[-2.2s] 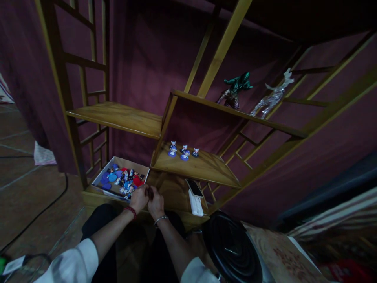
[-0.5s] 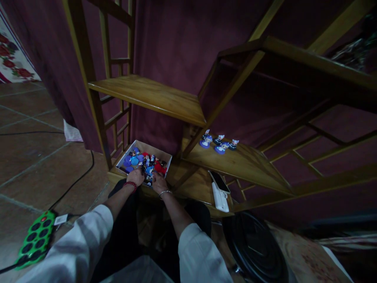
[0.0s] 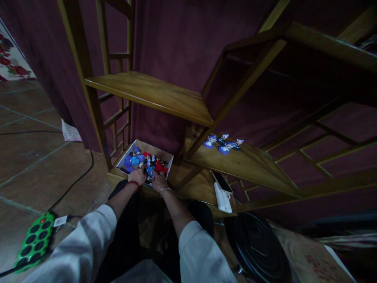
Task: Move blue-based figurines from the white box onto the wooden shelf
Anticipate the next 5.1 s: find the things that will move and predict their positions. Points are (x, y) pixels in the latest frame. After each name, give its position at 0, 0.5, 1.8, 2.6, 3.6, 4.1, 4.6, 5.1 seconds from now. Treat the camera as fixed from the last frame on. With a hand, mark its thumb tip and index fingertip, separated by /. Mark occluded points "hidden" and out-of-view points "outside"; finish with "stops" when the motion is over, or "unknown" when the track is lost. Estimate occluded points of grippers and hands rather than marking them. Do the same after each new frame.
light blue round base: (135, 161) (135, 161) hidden (145, 170) (152, 175) (153, 173) (152, 171) (150, 172)

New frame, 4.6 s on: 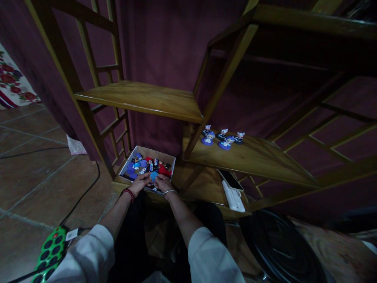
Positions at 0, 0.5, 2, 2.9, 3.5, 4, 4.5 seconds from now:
light blue round base: (154, 176) (152, 177) (143, 170) (143, 171) (144, 172) (147, 172) (148, 172)
left hand: (154, 180)/(155, 175) (152, 178)/(153, 171) (143, 170)/(141, 169) (142, 170)/(142, 169) (143, 172)/(142, 168) (146, 172)/(145, 167) (147, 173)/(147, 168)

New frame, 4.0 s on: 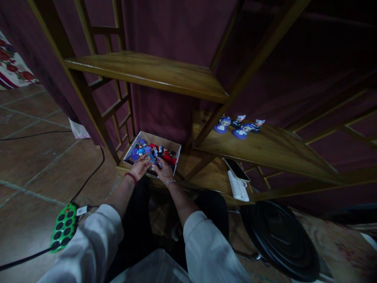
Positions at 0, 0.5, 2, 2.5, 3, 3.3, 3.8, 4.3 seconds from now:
light blue round base: (151, 158) (153, 159) (150, 156) (153, 158) (156, 158) (158, 160) stops
left hand: (150, 158)/(150, 154) (152, 159)/(152, 154) (148, 155)/(149, 155) (152, 158)/(153, 153) (153, 158)/(155, 153) (156, 161)/(158, 155) (158, 162)/(158, 158) (157, 160)/(155, 160)
right hand: (154, 166)/(157, 157) (153, 166)/(156, 156) (157, 163)/(158, 158) (161, 160)/(161, 156) (164, 158)/(165, 155) stops

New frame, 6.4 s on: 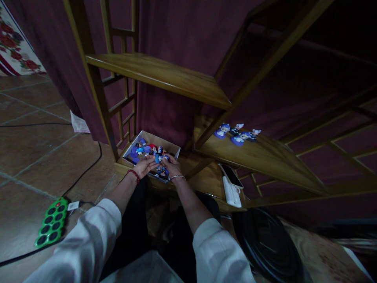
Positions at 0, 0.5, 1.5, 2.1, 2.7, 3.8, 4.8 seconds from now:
right hand: (163, 159)/(164, 155) (162, 158)/(162, 154) (159, 160)/(157, 158) (158, 161)/(157, 160) (156, 162)/(156, 160) (157, 159)/(156, 154) (159, 161)/(160, 153)

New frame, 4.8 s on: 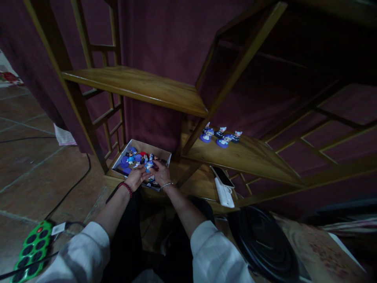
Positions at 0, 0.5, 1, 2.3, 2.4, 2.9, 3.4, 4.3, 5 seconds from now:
light blue round base: (148, 169) (150, 171) (150, 171) (148, 172) (148, 172) hidden hidden hidden (141, 174)
left hand: (148, 168)/(148, 165) (149, 171)/(149, 166) (151, 173)/(152, 168) (147, 175)/(153, 171) (145, 176)/(152, 172) (144, 175)/(149, 172) (144, 174)/(147, 170) (143, 174)/(146, 170) (133, 169)/(133, 167)
right hand: (150, 169)/(151, 161) (152, 170)/(152, 165) (152, 171)/(152, 167) (151, 173)/(151, 170) stops

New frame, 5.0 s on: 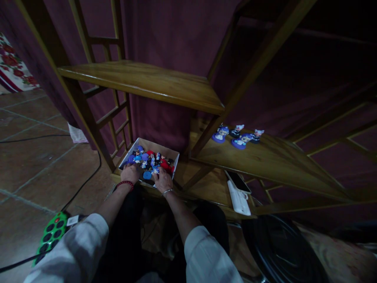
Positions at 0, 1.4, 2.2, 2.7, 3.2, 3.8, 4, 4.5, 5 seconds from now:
purple round base: hidden (141, 167) (152, 169) (152, 168) (149, 168) (150, 168) stops
left hand: (139, 169)/(139, 167) (139, 167)/(140, 165) (153, 169)/(153, 165) (151, 169)/(151, 164) (155, 171)/(154, 165) (151, 169)/(154, 164) (150, 172)/(153, 164) stops

